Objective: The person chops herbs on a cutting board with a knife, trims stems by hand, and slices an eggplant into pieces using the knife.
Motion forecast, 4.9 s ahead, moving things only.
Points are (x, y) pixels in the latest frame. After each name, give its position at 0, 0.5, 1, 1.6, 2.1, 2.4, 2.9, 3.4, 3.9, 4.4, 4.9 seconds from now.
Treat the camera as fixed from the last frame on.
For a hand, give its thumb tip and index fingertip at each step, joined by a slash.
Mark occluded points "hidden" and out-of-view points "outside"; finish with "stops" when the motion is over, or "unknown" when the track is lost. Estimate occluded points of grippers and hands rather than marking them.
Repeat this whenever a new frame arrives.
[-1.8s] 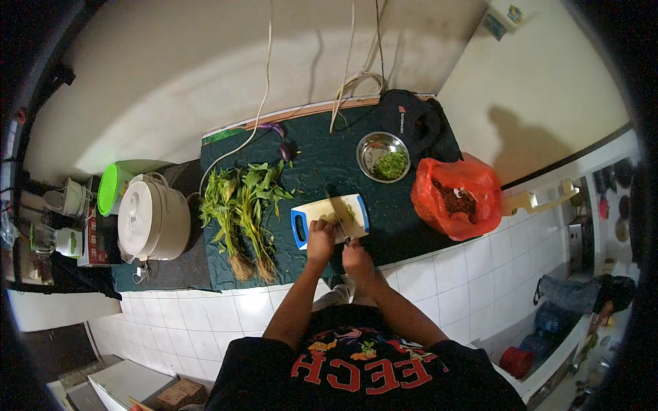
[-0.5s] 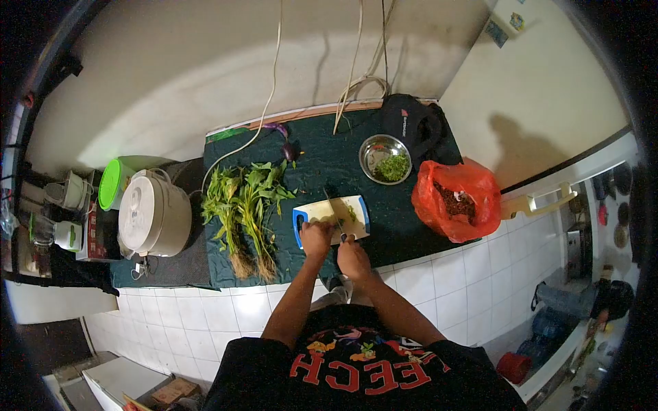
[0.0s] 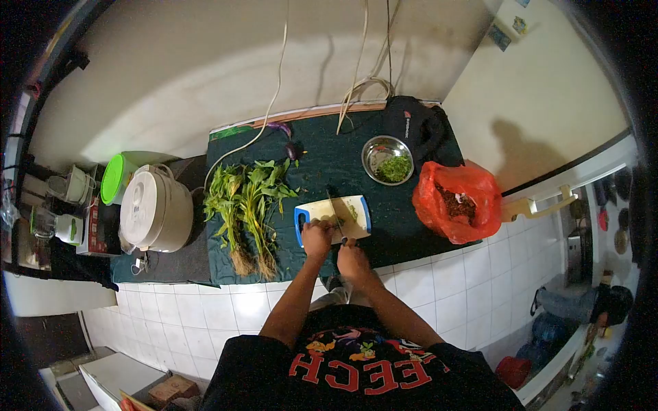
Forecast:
kitchen knife with black handle: (336, 214) (335, 218) (334, 211) (333, 215) (332, 215) (332, 216) (329, 216) (328, 215) (344, 223) (341, 232) (354, 175)
white cutting board with blue ends: (332, 221) (332, 221) (332, 221) (332, 221) (332, 221) (332, 221) (332, 221) (332, 220) (332, 220) (333, 222) (343, 178)
small heap of chopped green herbs: (352, 213) (352, 213) (352, 213) (352, 213) (352, 213) (352, 213) (352, 213) (352, 213) (352, 213) (349, 216) (364, 166)
left hand: (331, 229)/(329, 225) (332, 233)/(332, 228) (329, 230)/(328, 227) (329, 233)/(329, 229) (328, 235)/(329, 229) (328, 232)/(326, 228) (324, 233)/(322, 228) (308, 235)/(306, 230) (304, 231)/(294, 222) (303, 225)/(304, 227) (299, 189)/(309, 186)
right hand: (343, 247)/(350, 242) (343, 249)/(350, 246) (341, 243)/(348, 240) (340, 250)/(346, 248) (339, 248)/(346, 248) (341, 251)/(347, 250) (338, 247)/(345, 242) (335, 246)/(344, 245) (355, 249)/(364, 247) (366, 256)/(372, 256) (378, 209)/(384, 210)

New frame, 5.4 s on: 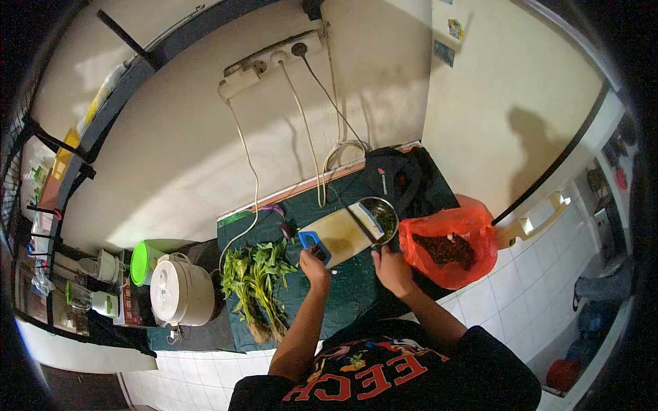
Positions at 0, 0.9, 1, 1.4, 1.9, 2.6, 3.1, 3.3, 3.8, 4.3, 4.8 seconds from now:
kitchen knife with black handle: (362, 227) (381, 224) (374, 227) (351, 267) (341, 263) (333, 291) (345, 300) (348, 299) (336, 282) (353, 290) (345, 278)
white cutting board with blue ends: (341, 235) (334, 263) (332, 272) stops
round purple eggplant: (288, 229) (288, 229) (288, 229) (288, 229) (288, 229) (288, 229) (288, 229) (293, 228) (282, 252) (276, 260) (323, 277)
bunch of leafy greens with roots: (267, 285) (267, 285) (267, 285) (267, 285) (267, 285) (257, 281) (245, 273) (245, 273) (245, 273) (258, 270) (252, 279)
left hand: (303, 249)/(314, 247) (296, 284)/(306, 281) (295, 292)/(304, 291) (295, 287)/(294, 285) (275, 325)/(268, 318) (273, 305)/(270, 302) (289, 230)/(277, 226) (293, 233)/(280, 225) (285, 256)/(267, 239) (270, 250)/(270, 251) (325, 285)/(319, 273)
right hand: (375, 253)/(386, 253) (392, 250)/(401, 247) (391, 255)/(399, 253) (373, 287)/(384, 284) (354, 282)/(364, 279) (353, 313)/(362, 308) (350, 316)/(362, 311) (355, 320)/(366, 314) (351, 310)/(363, 301) (363, 323)/(372, 322) (354, 306)/(366, 302)

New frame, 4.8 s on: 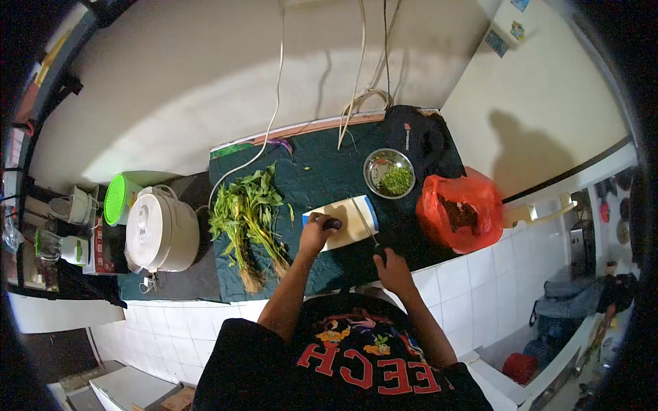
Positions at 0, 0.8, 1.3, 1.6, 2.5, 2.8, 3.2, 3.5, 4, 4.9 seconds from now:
kitchen knife with black handle: (367, 226) (354, 229) (341, 212) (322, 219) (327, 216) (322, 212) (319, 207) (318, 202) stops
round purple eggplant: (331, 223) (332, 220) (338, 219) (331, 219) (332, 211) (333, 209) (334, 208) (336, 208) (334, 210) (332, 222)
left hand: (337, 232)/(332, 218) (338, 225)/(330, 218) (322, 207)/(337, 202) (322, 223)/(336, 208) (334, 226)/(335, 197) (332, 227)/(332, 196) (335, 229)/(333, 197) (336, 229)/(338, 202) (338, 233)/(341, 207) (341, 241)/(346, 218)
right hand: (376, 257)/(384, 254) (362, 257)/(372, 257) (365, 261)/(372, 253) (356, 270)/(366, 253) (366, 268)/(372, 226) (361, 267)/(365, 222) (359, 265)/(365, 218) (354, 262)/(365, 211) (349, 261)/(358, 216) (350, 267)/(365, 204)

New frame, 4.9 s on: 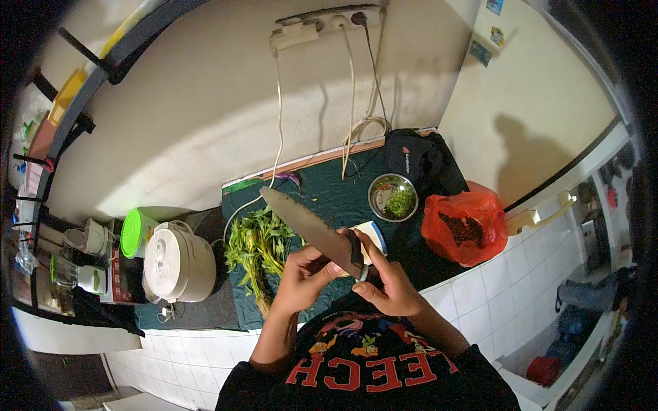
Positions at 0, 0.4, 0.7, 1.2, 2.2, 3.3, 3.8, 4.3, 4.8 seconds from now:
kitchen knife with black handle: (319, 234) (319, 231) (319, 226) (322, 224) (328, 220) (361, 213) (359, 236) (365, 232) (362, 256)
pale eggplant wedge: hidden hidden hidden hidden hidden (376, 227) (363, 228) (355, 230) (355, 230)
left hand: (343, 267)/(346, 246) (343, 269)/(345, 248) (345, 270)/(346, 252) (337, 256)/(340, 243) (327, 250)/(333, 243) (338, 247)/(349, 237) (349, 260)/(348, 250) (352, 255)/(343, 247) (348, 252)/(341, 247)
right hand: (353, 289)/(363, 232) (353, 289)/(360, 234) (353, 285)/(358, 235) (358, 279)/(358, 233) (358, 275)/(353, 246) (381, 237)/(376, 257) (362, 243)/(362, 250) (370, 239)/(369, 248) (377, 279)/(385, 281)

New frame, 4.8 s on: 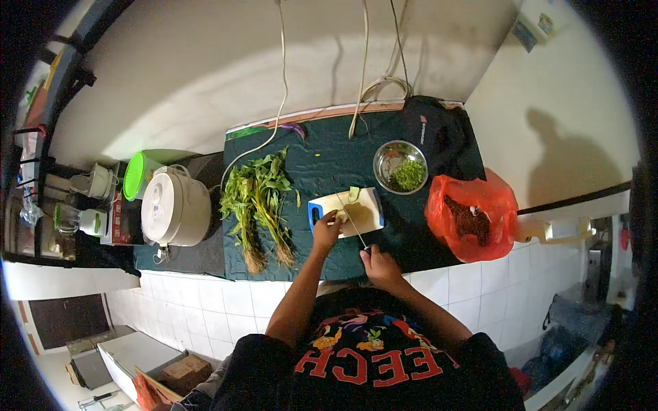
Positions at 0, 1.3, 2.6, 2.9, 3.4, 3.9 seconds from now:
kitchen knife with black handle: (353, 225) (342, 220) (341, 211) (342, 210) (345, 216) (345, 217)
right hand: (363, 253)/(372, 256) (346, 247)/(354, 258) (345, 241)/(353, 249) stops

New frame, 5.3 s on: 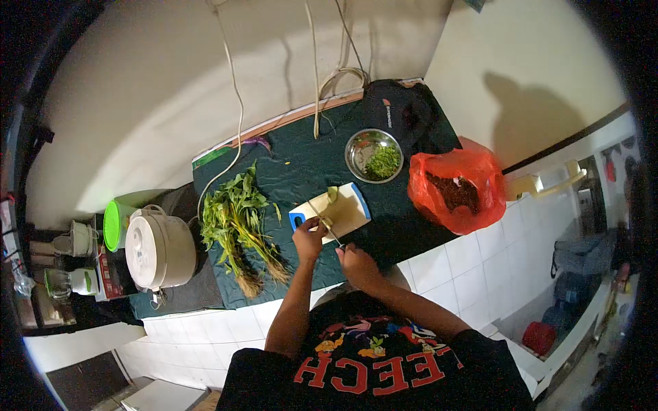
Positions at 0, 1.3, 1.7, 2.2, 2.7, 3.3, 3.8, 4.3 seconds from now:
kitchen knife with black handle: (327, 226) (329, 220) (327, 209) (331, 222) (337, 229) (335, 219) (333, 222) (332, 228)
pale eggplant chunk: hidden hidden (320, 201) (315, 180) stops
right hand: (338, 251)/(348, 255) (336, 248)/(346, 247) (334, 241)/(344, 242) (340, 243)/(346, 246) (347, 251)/(356, 256) stops

